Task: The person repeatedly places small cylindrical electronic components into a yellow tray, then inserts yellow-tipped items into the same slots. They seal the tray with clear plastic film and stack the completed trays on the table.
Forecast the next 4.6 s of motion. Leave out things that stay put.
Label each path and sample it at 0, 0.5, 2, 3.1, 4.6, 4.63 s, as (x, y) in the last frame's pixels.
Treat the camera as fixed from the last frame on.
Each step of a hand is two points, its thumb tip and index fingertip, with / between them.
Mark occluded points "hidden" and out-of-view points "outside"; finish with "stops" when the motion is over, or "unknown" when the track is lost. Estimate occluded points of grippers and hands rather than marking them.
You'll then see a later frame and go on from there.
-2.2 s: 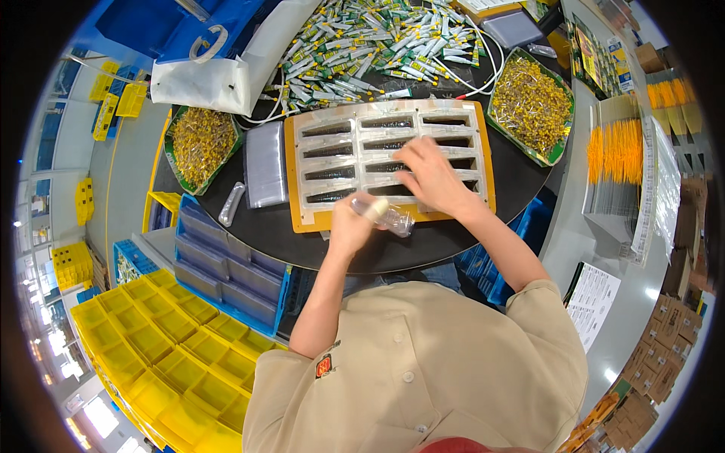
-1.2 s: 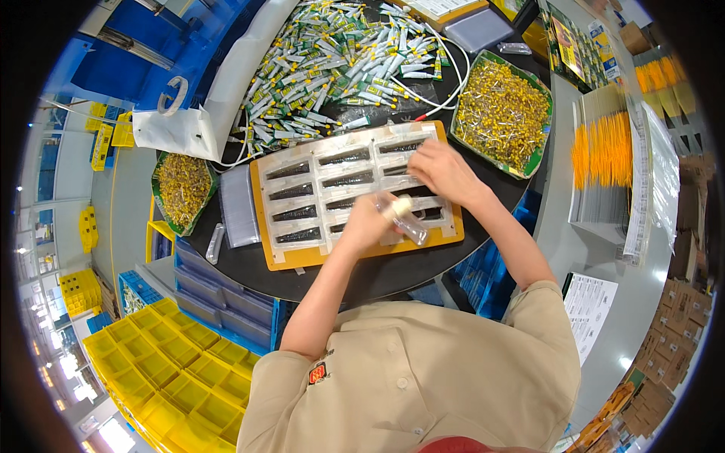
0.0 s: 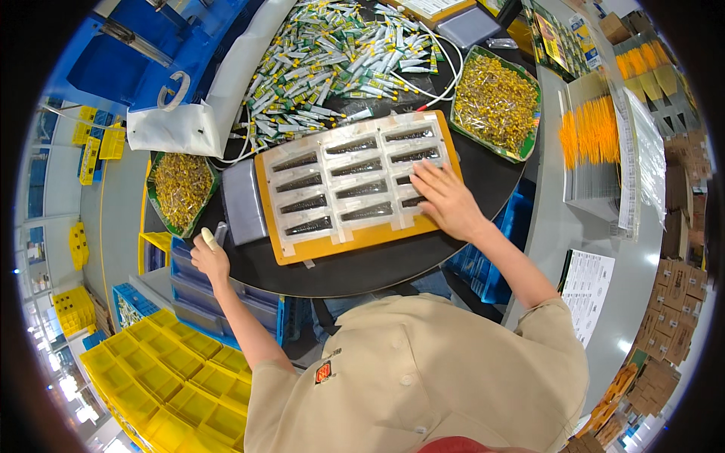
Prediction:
yellow-capped glue tube: hidden hidden hidden (323, 227) (302, 233) (302, 233)
left hand: (207, 230)/(201, 232) (235, 178)/(226, 172) (299, 130)/(302, 124) (312, 238)/(318, 226) (367, 223)/(385, 212) (370, 224)/(387, 212)
right hand: (420, 199)/(413, 173) (377, 75)/(370, 63) (329, 107)/(321, 98) (315, 197)/(313, 191) (372, 186)/(374, 184) (373, 189)/(374, 187)

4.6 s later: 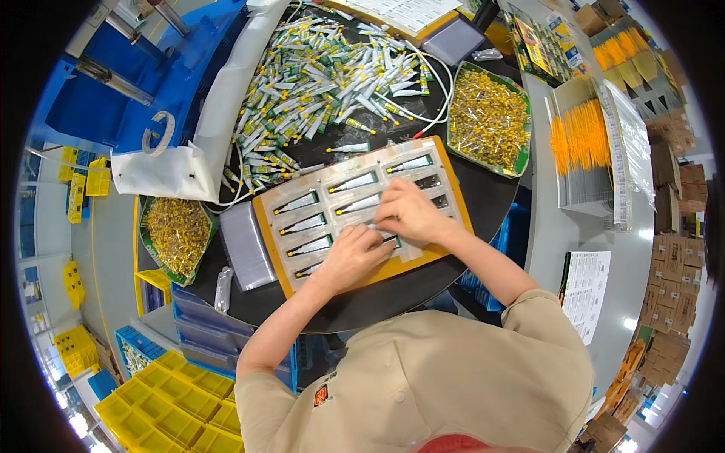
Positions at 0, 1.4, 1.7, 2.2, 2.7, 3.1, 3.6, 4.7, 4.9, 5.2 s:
yellow-capped glue tube: hidden hidden hidden (346, 93) (433, 207) stops
bunch of yellow-tipped nozzles: hidden hidden hidden hidden hidden (497, 103) (503, 108) (441, 144) (370, 189) (293, 224)
left hand: (378, 256)/(395, 244) (431, 232)/(430, 214) (394, 236)/(383, 196) (368, 119)/(356, 107) (429, 217)/(443, 205) (436, 180)/(447, 165) (493, 113)/(497, 97) (438, 145)/(447, 148) (372, 192)/(378, 204) (293, 233)/(296, 241)
right hand: (378, 222)/(379, 220) (420, 182)/(420, 177) (423, 169)/(427, 164) (498, 109)/(488, 89) (492, 111)/(484, 93) (498, 116)/(492, 101) (512, 111)/(510, 104) (444, 149)/(435, 142) (378, 191)/(366, 185) (322, 202)/(307, 198)

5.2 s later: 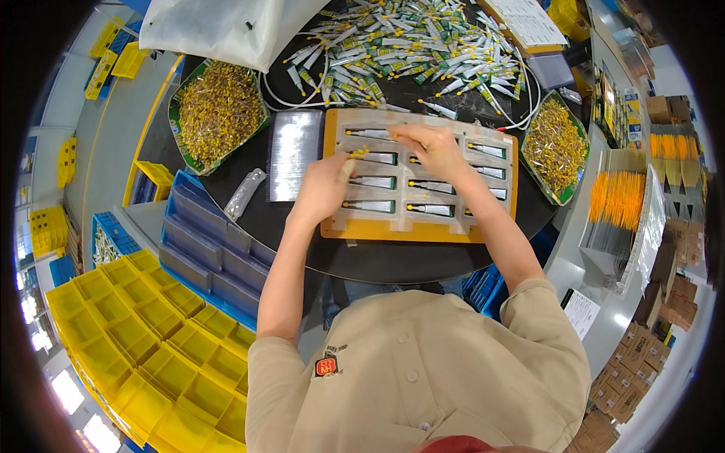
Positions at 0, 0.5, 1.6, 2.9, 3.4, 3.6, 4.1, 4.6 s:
bunch of yellow-tipped nozzles: (358, 153) (354, 139) (397, 163) (413, 210) (349, 161) (342, 167) (371, 218) hidden
left hand: (356, 161)/(352, 172) (350, 151)/(348, 154) (389, 172)/(391, 166) (399, 210)/(407, 201) (345, 167)/(346, 160) (338, 173)/(340, 166) (365, 222)/(371, 220) (366, 211)/(380, 194)
right hand: (397, 145)/(386, 134) (384, 131)/(374, 122) (493, 151)/(495, 145) (431, 212)/(434, 206) (410, 166)/(412, 161) (387, 163)/(387, 158) (385, 224)/(380, 215) (458, 215)/(460, 209)

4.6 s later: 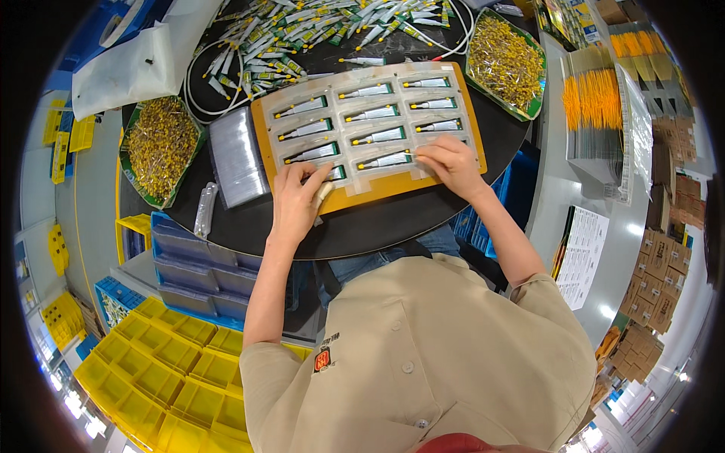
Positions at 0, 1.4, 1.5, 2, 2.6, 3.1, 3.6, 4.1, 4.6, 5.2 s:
yellow slotted mold tray: (372, 131) (372, 131) (372, 131) (372, 131) (372, 131) (372, 131) (372, 131) (372, 131) (295, 150) outside
yellow slotted mold tray: hidden hidden hidden hidden hidden hidden outside outside outside (448, 86)
printed backing card: hidden hidden hidden hidden (624, 115) (464, 51) (370, 151) (370, 160) (285, 165) outside
printed backing card: hidden hidden hidden hidden hidden hidden hidden outside outside (470, 93)
left hand: (322, 187)/(329, 164) (314, 134)/(298, 106) (314, 134)/(298, 106) (438, 154)/(441, 120) (426, 169)/(426, 135) (211, 157)/(198, 136) (347, 131)/(336, 98) (351, 146)/(336, 114) (296, 106)/(262, 77) (326, 250)/(335, 245)
right hand: (419, 160)/(419, 153) (315, 108)/(316, 101) (311, 109)/(312, 102) (528, 49)/(529, 43) (626, 128)/(622, 118) (551, 162)/(557, 142) (419, 217)/(399, 216) (532, 117)/(520, 112) (473, 186)/(455, 198) (478, 105)/(480, 86)

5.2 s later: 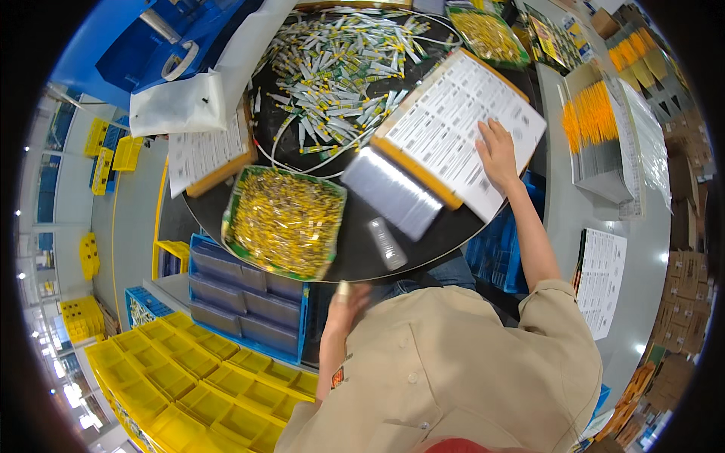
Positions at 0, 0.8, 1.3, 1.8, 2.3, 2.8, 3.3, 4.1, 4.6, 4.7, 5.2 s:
yellow slotted mold tray: (447, 127) (372, 173) stops
printed backing card: (467, 130) (377, 192) (442, 175) (598, 294) (600, 263) stops
stack of clear plastic blisters: (386, 243) (386, 243) (386, 243) (238, 226) (272, 245) (335, 208) (328, 218) (350, 259) (372, 204) (376, 203) (363, 203)
left hand: (344, 279)/(355, 277) (251, 265)/(262, 272) (327, 271)/(326, 248) (259, 238)/(254, 236) (268, 256)/(261, 247) (319, 189)/(314, 190) (310, 192)/(309, 197) (341, 238)/(338, 247) (370, 177)/(365, 183) (373, 182)/(371, 181) (361, 182)/(357, 187)
right hand: (479, 142)/(479, 124) (388, 183)/(393, 154) (446, 132)/(447, 131) (602, 345)/(599, 344) (589, 250)/(592, 240) (333, 194)/(337, 185) (323, 195)/(322, 185) (333, 212)/(334, 204) (368, 145)/(371, 140) (375, 136)/(378, 133) (384, 138)/(380, 137)

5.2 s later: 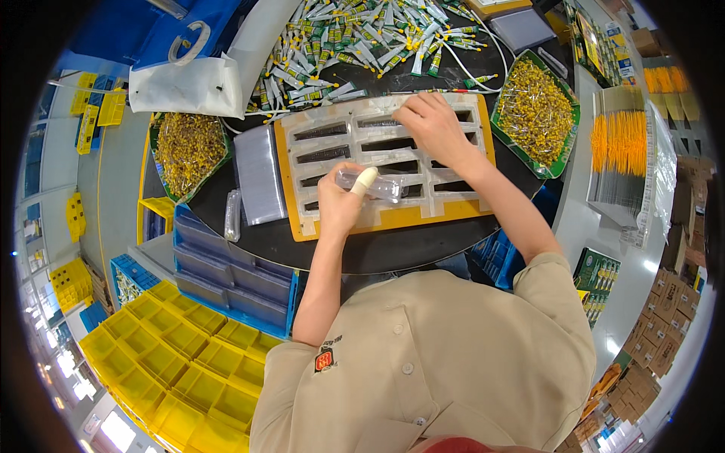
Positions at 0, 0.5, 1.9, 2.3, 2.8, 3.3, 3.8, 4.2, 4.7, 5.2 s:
stack of clear plastic blisters: (369, 186) (392, 218) (433, 195) (432, 203) (233, 207) stops
yellow-capped glue tube: hidden hidden hidden hidden hidden hidden (393, 67) (383, 126) stops
yellow-capped glue tube: hidden hidden hidden hidden hidden hidden hidden (328, 144) (334, 157) (333, 158)
yellow-capped glue tube: hidden hidden hidden hidden hidden hidden hidden hidden (345, 87) (330, 135)
left hand: (373, 171)/(367, 175) (392, 202)/(388, 200) (436, 175)/(426, 185) (434, 182)/(425, 191) (215, 201)/(211, 209) (226, 173)/(207, 170) (325, 68)/(321, 56) (310, 159)/(324, 141) (307, 168)/(317, 152) (291, 87)/(298, 73)
right hand: (406, 122)/(402, 121) (404, 158)/(404, 145) (449, 184)/(450, 176) (453, 192)/(449, 180) (453, 91)/(441, 85) (468, 108)/(467, 103) (406, 66)/(396, 61) (406, 132)/(392, 128) (342, 92)/(341, 84) (342, 71)/(339, 60)

